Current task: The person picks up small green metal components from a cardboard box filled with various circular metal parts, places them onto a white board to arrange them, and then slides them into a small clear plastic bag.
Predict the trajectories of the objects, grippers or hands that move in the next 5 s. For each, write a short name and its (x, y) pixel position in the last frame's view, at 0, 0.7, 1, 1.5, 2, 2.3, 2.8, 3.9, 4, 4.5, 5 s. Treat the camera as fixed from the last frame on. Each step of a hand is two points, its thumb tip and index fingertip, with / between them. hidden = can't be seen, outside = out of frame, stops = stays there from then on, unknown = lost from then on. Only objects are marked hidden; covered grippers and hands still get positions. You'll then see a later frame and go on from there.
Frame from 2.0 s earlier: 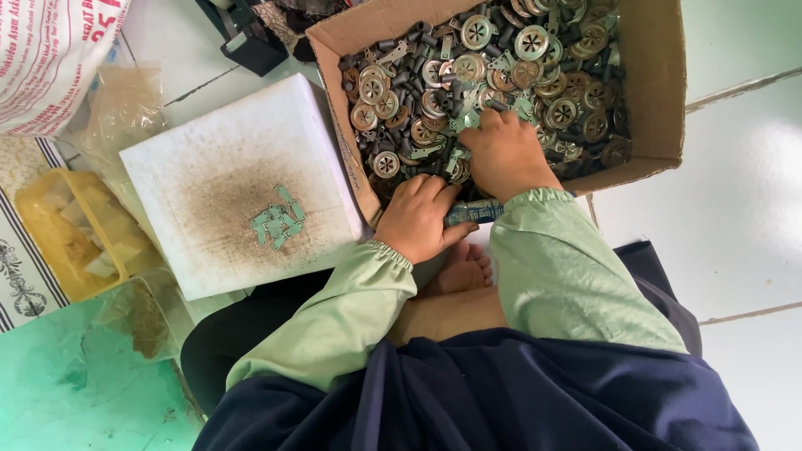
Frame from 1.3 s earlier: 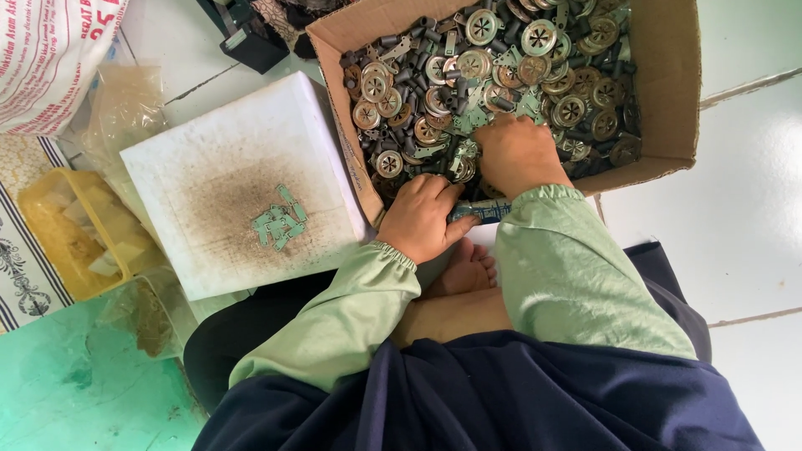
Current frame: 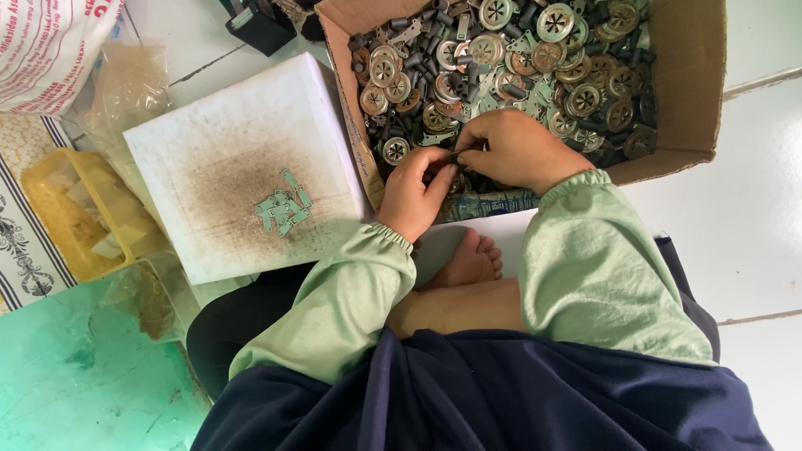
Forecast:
small green metal piece: (454, 155) (448, 156) (433, 150) (446, 161) (444, 180) (360, 265) (260, 216) (234, 218) (240, 220) hidden hidden
small green metal piece: hidden hidden hidden (466, 149) (460, 150) (405, 198) (300, 198) hidden hidden hidden hidden
left hand: (448, 161)/(448, 153) (444, 162)/(444, 156) (434, 155)/(432, 159) (443, 160)/(439, 157) (439, 180)/(436, 173) (358, 262)/(355, 261) (257, 212)/(247, 214) (236, 226)/(236, 219) (237, 230)/(239, 219) (453, 231)/(453, 221) (484, 168)/(476, 146)
right hand: (464, 153)/(460, 151) (461, 151)/(451, 149) (481, 111)/(472, 99) (468, 151)/(473, 139) (469, 149)/(463, 146) (413, 201)/(409, 194) (308, 191)/(301, 186) (437, 208)/(428, 205) (507, 188)/(502, 180) (519, 177)/(524, 147) (529, 154)/(512, 143)

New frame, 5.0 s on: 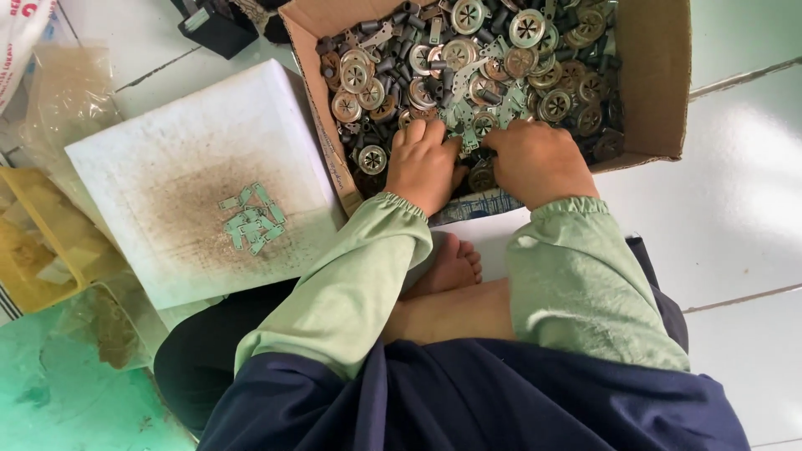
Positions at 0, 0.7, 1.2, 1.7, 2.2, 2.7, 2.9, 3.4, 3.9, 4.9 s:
small green metal piece: hidden hidden hidden (471, 117) (454, 142) (361, 263) (328, 307) (221, 258) (225, 212) hidden
left hand: (461, 168)/(453, 147) (458, 168)/(451, 155) (460, 165)/(457, 158) (454, 131)/(460, 137) (463, 155)/(458, 155) (367, 268)/(366, 264) (329, 306)/(324, 301) (224, 266)/(222, 262) (222, 222)/(215, 213) (216, 248)/(190, 228)
right hand: (506, 154)/(488, 143) (493, 152)/(488, 137) (492, 146)/(492, 124) (499, 123)/(491, 109) (463, 138)/(464, 145) (366, 265)/(364, 262) (332, 312)/(329, 307) (247, 256)/(249, 259) (232, 200)/(232, 198) (295, 235)/(288, 228)

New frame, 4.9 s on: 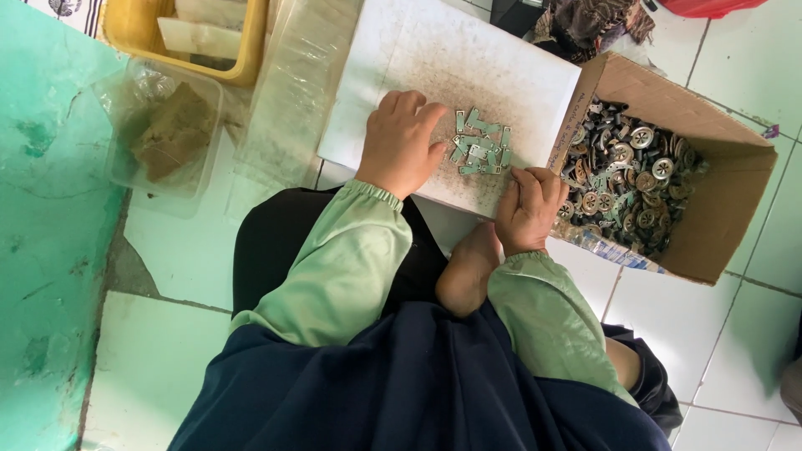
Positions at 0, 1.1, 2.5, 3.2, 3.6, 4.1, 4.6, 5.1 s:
small clear plastic bag: hidden hidden (307, 110) (323, 240) (432, 294) (525, 300) (527, 287) (507, 273)
left hand: (440, 145)/(442, 115) (332, 185)/(329, 167) (283, 128)/(282, 105) (337, 254)/(335, 249) (353, 282)/(350, 280) (426, 288)/(430, 285) (438, 293)/(438, 267) (416, 274)/(420, 256)
right hand: (515, 181)/(514, 172) (465, 190)/(469, 176) (327, 172)/(329, 166) (373, 259)/(396, 231) (497, 304)/(506, 304) (606, 290)/(613, 288) (609, 275)/(616, 280) (594, 266)/(597, 276)

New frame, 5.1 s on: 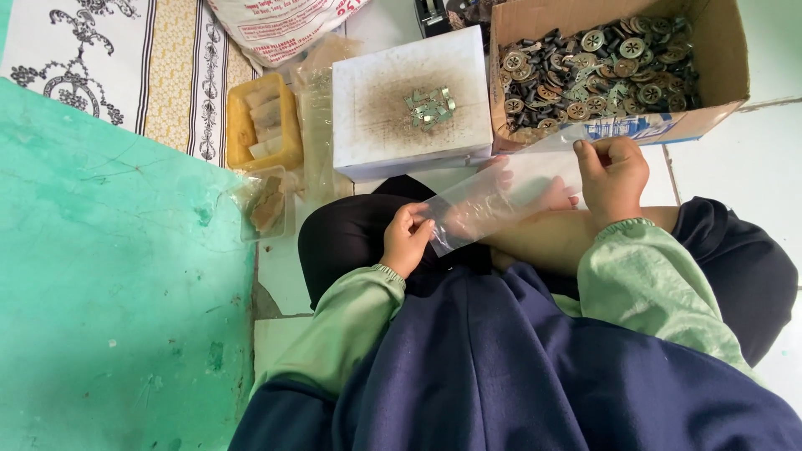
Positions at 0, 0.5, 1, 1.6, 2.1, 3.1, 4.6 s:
small clear plastic bag: (504, 189) (498, 191) (482, 182) (434, 173) (441, 165) (449, 187) (428, 157)
left hand: (429, 223)/(426, 207) (422, 214)/(417, 199) (421, 178)/(407, 155) (447, 176)/(441, 146) (433, 163)/(432, 161) (437, 183)/(432, 185) (414, 152)/(416, 157)
right hand: (584, 145)/(592, 152) (587, 146)/(589, 149) (546, 157)/(548, 156) (450, 174)/(447, 171) (451, 173)/(458, 160) (444, 199)/(450, 199) (450, 123)/(453, 106)

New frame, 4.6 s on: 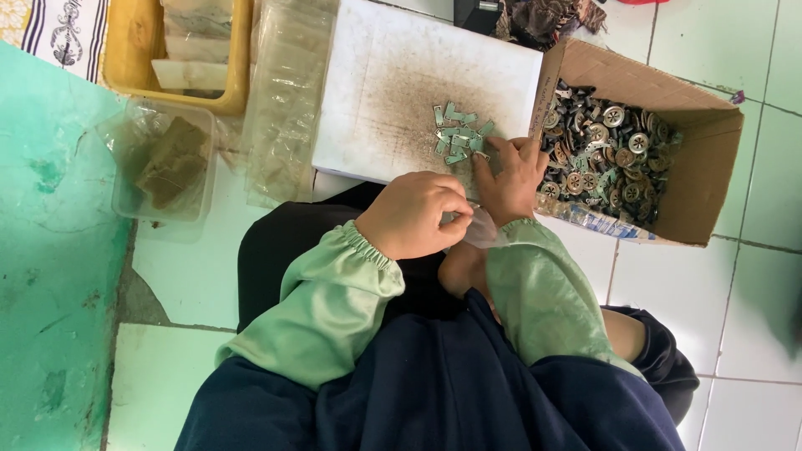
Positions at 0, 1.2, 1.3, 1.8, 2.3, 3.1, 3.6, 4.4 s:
small clear plastic bag: (477, 228) (464, 222) (465, 224) (459, 222) (458, 221) (464, 216) (458, 223) (458, 219)
small green metal piece: (477, 154) (477, 200) (475, 206) hidden hidden hidden hidden hidden
small green metal piece: hidden hidden hidden hidden (480, 141) (473, 134) (480, 140) (457, 214)
left hand: (461, 215)/(461, 219) (454, 195)/(470, 192) (455, 203)/(469, 194) (439, 203)/(462, 193) (436, 203)/(458, 196) (442, 200)/(458, 196) (436, 201)/(453, 196) (448, 198)/(464, 185)
right hand: (477, 157)/(490, 140) (487, 200)/(491, 196) (487, 208)/(491, 203) (498, 194)/(504, 190) (478, 151)/(485, 136) (480, 142)/(485, 140) (482, 154)/(486, 141) (473, 202)/(475, 197)

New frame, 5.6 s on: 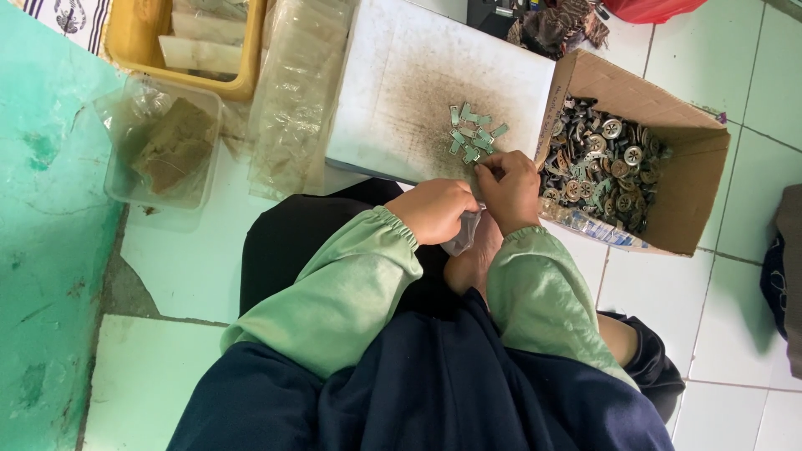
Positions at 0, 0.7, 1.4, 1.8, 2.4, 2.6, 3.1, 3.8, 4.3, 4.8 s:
small clear plastic bag: (462, 232) (462, 233) (477, 237) (490, 273) (452, 120) (441, 145) (426, 112) (436, 132) (423, 55) (448, 119)
small green metal piece: (472, 157) (472, 157) (492, 235) hidden hidden hidden hidden hidden hidden hidden
left hand: (458, 215)/(469, 214) (458, 217)/(461, 218) (470, 224)/(491, 214) (463, 248)/(497, 237) (415, 118)/(449, 85) (404, 151)/(425, 124) (414, 121)/(429, 92) (429, 166)/(449, 141) (398, 64)/(423, 27) (432, 141)/(450, 118)
right hand: (478, 171)/(485, 167) (473, 167)/(481, 152) (499, 233)/(504, 232) (540, 265)/(547, 253) (517, 217)/(519, 214) (490, 180)/(493, 168) (466, 155)/(472, 148) (494, 190)/(493, 184) (549, 199)/(544, 188) (499, 165)/(500, 151)

